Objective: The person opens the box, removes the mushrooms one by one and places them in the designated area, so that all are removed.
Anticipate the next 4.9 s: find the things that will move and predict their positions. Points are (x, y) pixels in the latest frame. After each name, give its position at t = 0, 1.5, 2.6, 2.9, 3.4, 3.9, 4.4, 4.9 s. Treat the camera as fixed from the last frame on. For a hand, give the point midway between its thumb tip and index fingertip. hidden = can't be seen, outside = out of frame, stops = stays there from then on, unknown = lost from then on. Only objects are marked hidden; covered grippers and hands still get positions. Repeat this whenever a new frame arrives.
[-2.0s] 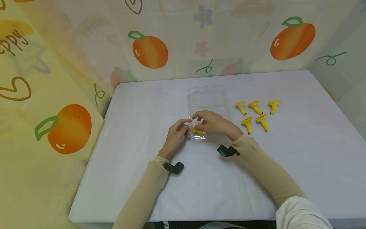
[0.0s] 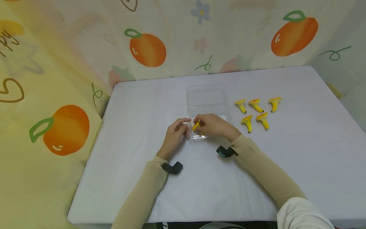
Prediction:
yellow chanterelle mushroom: (197, 127) (199, 117) (201, 113) (201, 112) (202, 111) (204, 110) stops
right hand: (192, 127) (195, 118) (197, 113) (197, 112) (198, 111) (200, 109) stops

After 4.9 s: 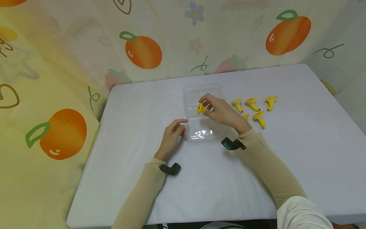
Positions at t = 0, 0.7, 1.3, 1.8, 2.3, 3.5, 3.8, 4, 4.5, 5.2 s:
yellow chanterelle mushroom: (202, 109) (202, 109) (206, 106) (209, 105) (213, 103) (224, 100) (227, 99) (228, 97) (233, 97) (242, 95)
right hand: (198, 108) (198, 108) (202, 105) (204, 104) (209, 103) (220, 99) (223, 98) (224, 97) (229, 96) (238, 94)

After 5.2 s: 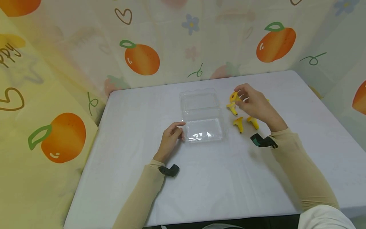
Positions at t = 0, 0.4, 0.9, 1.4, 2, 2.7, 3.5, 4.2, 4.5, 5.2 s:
yellow chanterelle mushroom: (236, 98) (240, 97) (246, 96) (250, 95) (256, 97) (264, 99) (269, 99) (271, 101) (273, 102) (272, 106)
right hand: (232, 97) (237, 96) (242, 95) (246, 95) (251, 97) (259, 98) (265, 98) (267, 100) (267, 101) (267, 104)

